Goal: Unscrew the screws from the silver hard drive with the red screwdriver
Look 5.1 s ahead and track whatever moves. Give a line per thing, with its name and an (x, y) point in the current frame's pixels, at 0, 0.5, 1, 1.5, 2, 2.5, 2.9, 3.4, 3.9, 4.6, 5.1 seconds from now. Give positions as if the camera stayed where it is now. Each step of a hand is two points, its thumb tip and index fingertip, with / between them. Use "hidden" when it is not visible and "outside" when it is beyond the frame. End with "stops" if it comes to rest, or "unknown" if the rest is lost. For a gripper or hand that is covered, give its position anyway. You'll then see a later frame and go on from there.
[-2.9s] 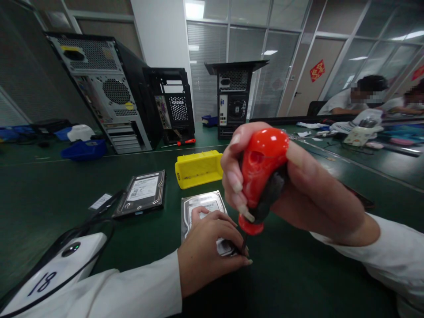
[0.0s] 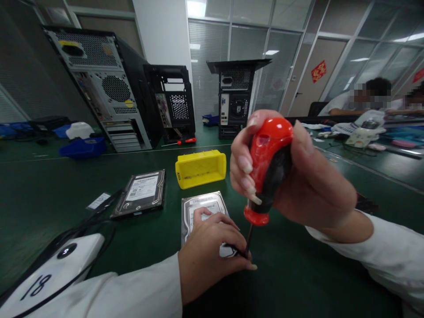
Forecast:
red and black screwdriver: (266, 177) (266, 179) (267, 180) (264, 184) (263, 187) (270, 173) (267, 167) (254, 168) (247, 169) (260, 175) (251, 175)
left hand: (259, 271)/(250, 264) (255, 277)/(250, 263) (258, 273)/(251, 265) (257, 271)/(249, 264) (255, 275)/(248, 265) (253, 275)/(249, 267) (247, 270)/(247, 262) (247, 272)/(247, 261) (246, 271)/(247, 264) (242, 273)/(242, 266) (248, 268)/(244, 258)
right hand: (276, 132)/(256, 133) (295, 130)/(256, 134) (266, 140)/(254, 131) unknown

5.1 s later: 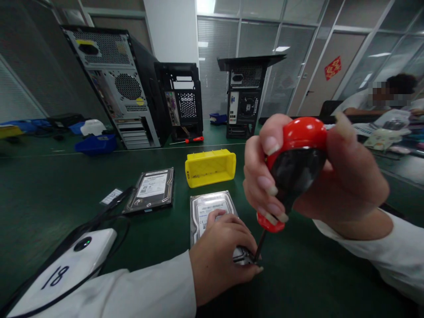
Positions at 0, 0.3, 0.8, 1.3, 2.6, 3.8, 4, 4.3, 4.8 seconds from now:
red and black screwdriver: (289, 178) (301, 180) (288, 177) (295, 179) hidden (301, 178) (295, 179) hidden hidden

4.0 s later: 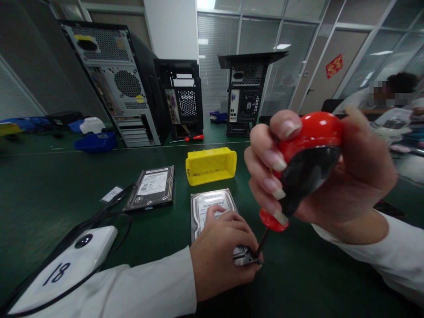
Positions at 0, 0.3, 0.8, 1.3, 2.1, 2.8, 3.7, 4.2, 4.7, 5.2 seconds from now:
left hand: (261, 268)/(260, 263) (259, 269)/(260, 263) (269, 267)/(263, 264) (266, 263)/(263, 263) (261, 267)/(262, 263) stops

